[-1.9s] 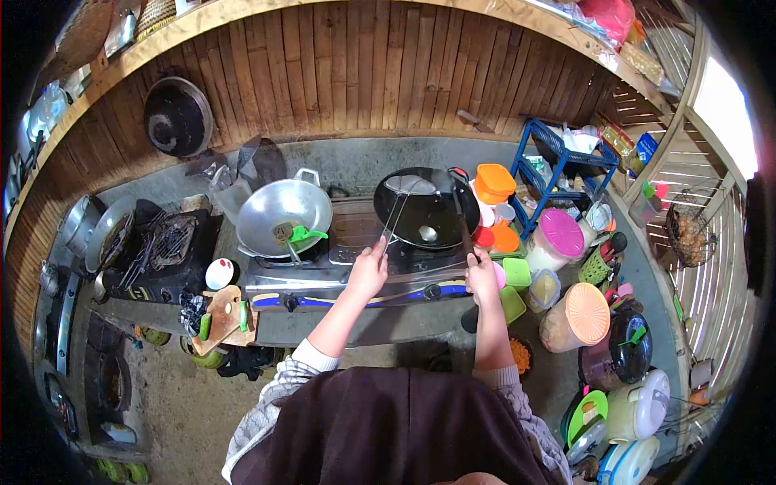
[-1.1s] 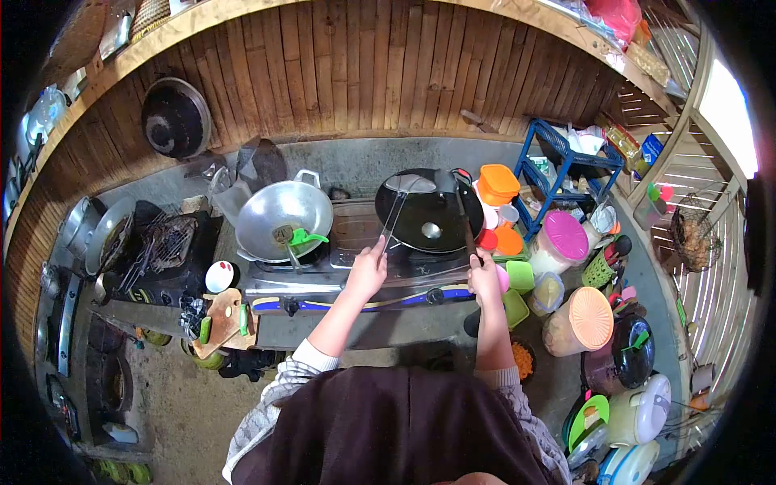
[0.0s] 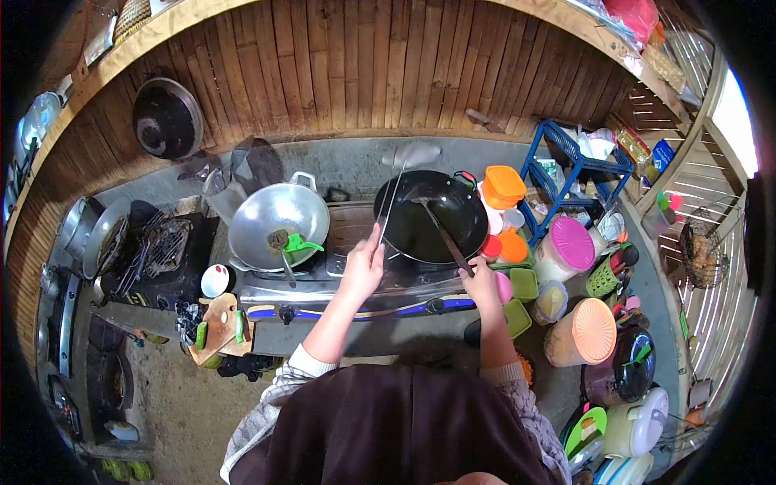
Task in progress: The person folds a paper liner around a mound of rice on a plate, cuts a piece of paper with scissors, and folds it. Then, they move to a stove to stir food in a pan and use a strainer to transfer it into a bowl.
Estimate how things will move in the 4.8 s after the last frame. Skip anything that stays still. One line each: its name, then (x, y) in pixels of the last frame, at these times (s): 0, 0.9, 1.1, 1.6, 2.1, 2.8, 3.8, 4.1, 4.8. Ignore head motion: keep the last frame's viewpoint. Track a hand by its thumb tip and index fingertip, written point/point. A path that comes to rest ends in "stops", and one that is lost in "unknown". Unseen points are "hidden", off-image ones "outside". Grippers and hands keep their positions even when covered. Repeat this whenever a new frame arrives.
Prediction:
long-handled wire mesh strainer: (403, 170) (430, 204) (429, 161) (447, 223) (447, 213) (478, 193) (465, 220) (473, 214) (518, 284)
left hand: (382, 246)/(378, 222) (398, 273)/(398, 248) (401, 262)/(399, 237) (417, 296)/(428, 293) (437, 306)/(443, 318) (393, 325)/(401, 328) (390, 334)/(396, 328) (401, 333)/(407, 333) (483, 375)/(488, 371)
right hand: (463, 266)/(474, 258) (448, 272)/(449, 265) (435, 264)/(429, 259) (423, 289)/(418, 292) (453, 278)/(443, 275) (490, 265)/(492, 252) (489, 275)/(490, 261) (500, 280)/(496, 271) (508, 359)/(505, 353)

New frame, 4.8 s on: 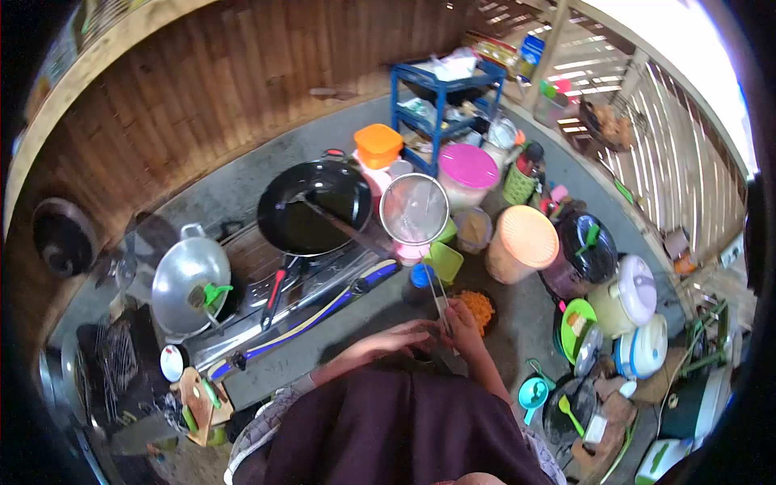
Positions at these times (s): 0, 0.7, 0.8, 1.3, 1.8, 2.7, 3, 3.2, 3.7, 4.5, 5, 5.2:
long-handled wire mesh strainer: (420, 232) (472, 282) (474, 278) (464, 271) (459, 272) (455, 271) (454, 272) (452, 272) stops
left hand: (428, 333)/(435, 325) (462, 354)/(466, 359) (462, 350)/(465, 356) (457, 343)/(459, 350) stops
right hand: (447, 306)/(442, 302) (470, 360)/(474, 346) (478, 358)/(480, 347) (468, 325)/(480, 304) (471, 321)/(478, 306) (480, 322)/(478, 303) (475, 319)/(475, 306) (475, 314)/(476, 305) (485, 315)/(485, 301) (476, 324)/(482, 313) (481, 330)/(488, 309) (478, 333)/(485, 313)

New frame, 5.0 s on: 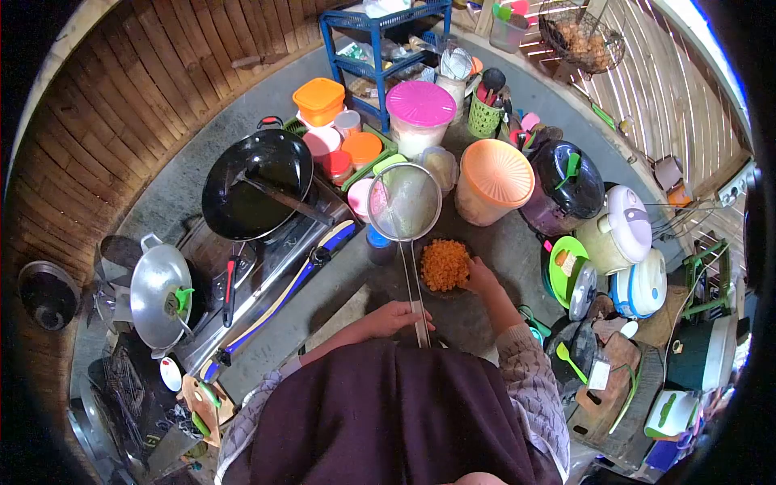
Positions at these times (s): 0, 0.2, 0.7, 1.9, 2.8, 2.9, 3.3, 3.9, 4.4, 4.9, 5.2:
long-handled wire mesh strainer: (405, 226) (405, 227) (404, 226) (400, 225) (398, 224) (398, 224) (399, 222) (397, 223) (395, 215) (392, 207) (382, 194)
right hand: (459, 282)/(464, 257) (457, 286)/(461, 263) (456, 278)/(461, 260) (460, 282)/(464, 260) (460, 270)/(462, 268) (460, 267)/(464, 264) (458, 267)/(460, 265) (462, 263)/(459, 260) (460, 261)/(458, 258) (465, 256)/(462, 254) (466, 255)/(462, 252)

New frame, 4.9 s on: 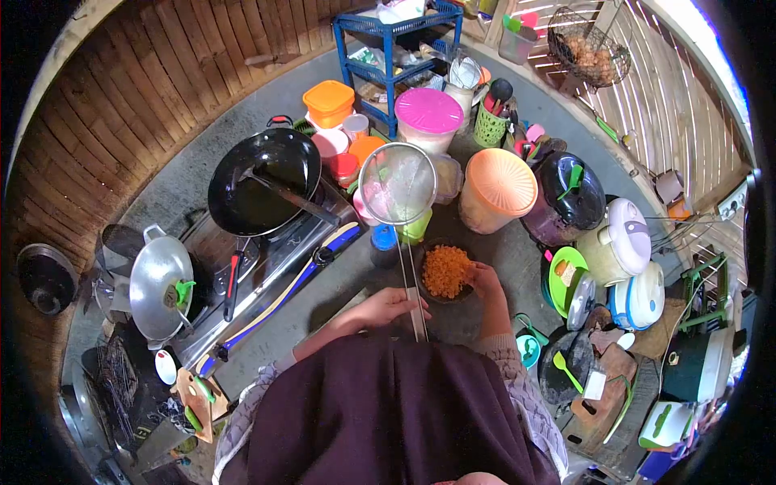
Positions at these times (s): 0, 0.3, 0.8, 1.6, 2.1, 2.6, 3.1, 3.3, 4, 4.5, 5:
long-handled wire mesh strainer: (399, 210) (390, 196) (374, 206) (363, 200) (291, 209) (212, 261) (208, 265) (211, 265) (270, 228) (345, 203) (343, 211)
handful of small orange food pieces: hidden hidden hidden (462, 253) (369, 178) (284, 173) (282, 191) stops
left hand: (419, 301)/(426, 306) (411, 289)/(421, 293) (402, 298)/(413, 302) (398, 292)/(408, 295) (350, 293)/(364, 291) (289, 311)/(302, 305) (285, 313)/(299, 307) (288, 315)/(302, 310) (336, 308)/(351, 307) (385, 308)/(397, 308) (383, 311)/(394, 313)
right hand: (466, 262)/(464, 260) (467, 261)/(464, 258) (462, 266)/(460, 262) (464, 248)/(459, 245) (374, 176)/(367, 172) (282, 170)/(281, 168) (279, 164)/(281, 162) (268, 162)/(272, 162) (440, 197)/(434, 189) (467, 281)/(468, 266) (452, 281)/(457, 272)

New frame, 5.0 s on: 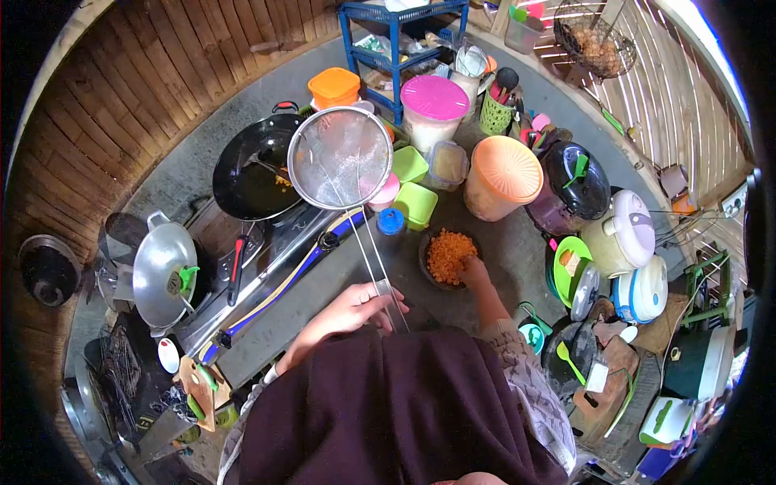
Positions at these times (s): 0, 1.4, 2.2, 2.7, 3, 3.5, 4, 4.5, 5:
long-handled wire mesh strainer: (349, 193) (319, 200) (387, 191) (469, 223) (499, 257) (490, 255) (462, 265) stops
left hand: (389, 294)/(400, 296) (371, 297)/(383, 297) (410, 295)/(419, 297) (457, 306)/(460, 315) (465, 330)/(467, 338) (442, 328)/(453, 328) (447, 312)/(458, 306) stops
right hand: (457, 268)/(462, 259) (464, 243)/(463, 240) (477, 253)/(478, 254) (500, 278)/(481, 279) (469, 303)/(458, 297) (483, 306)/(478, 310) (470, 304)/(477, 304) (473, 302)/(479, 302) (478, 302)/(482, 303)

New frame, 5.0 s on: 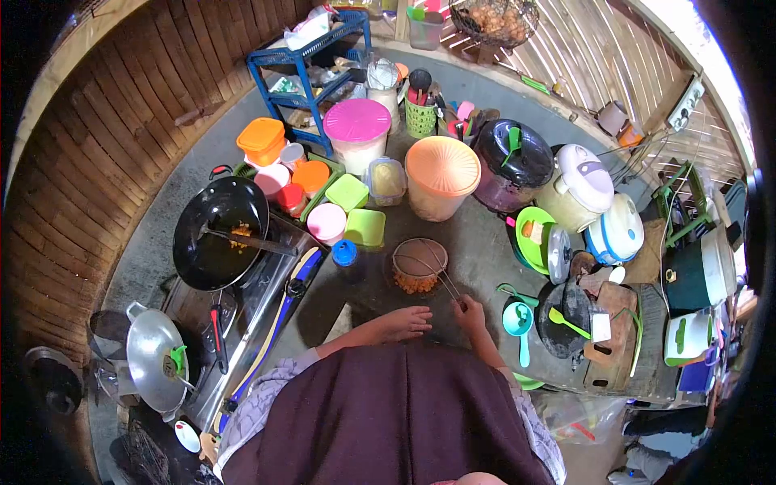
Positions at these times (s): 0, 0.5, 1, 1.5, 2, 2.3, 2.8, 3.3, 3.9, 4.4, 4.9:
metal spatula with dark wooden handle: (249, 240) (249, 240) (249, 240) (249, 240) (249, 240) (249, 240) (249, 240) (237, 242) (260, 244) (271, 227) (248, 228)
handful of small orange food pieces: (240, 235) (240, 235) (240, 235) (240, 235) (240, 235) (240, 235) (240, 235) (240, 235) (238, 248) (227, 250) (232, 245)
left hand: (422, 321)/(431, 308) (419, 321)/(428, 309) (418, 326)/(425, 312) (422, 325)/(432, 316) (410, 349)/(428, 351) (395, 345)/(403, 346) (289, 339)/(295, 340) (222, 350)/(217, 343) (223, 343)/(206, 333) (221, 342)/(204, 326) (216, 328)/(215, 323)
right hand: (454, 300)/(459, 299) (450, 301)/(456, 297) (452, 303)/(457, 297) (457, 298)/(468, 284) (442, 280)/(444, 271) (402, 273)/(401, 266) (307, 261)/(297, 247) (273, 249)/(261, 232) (300, 234)/(286, 221) (317, 213)/(299, 201) (280, 226)/(266, 215)

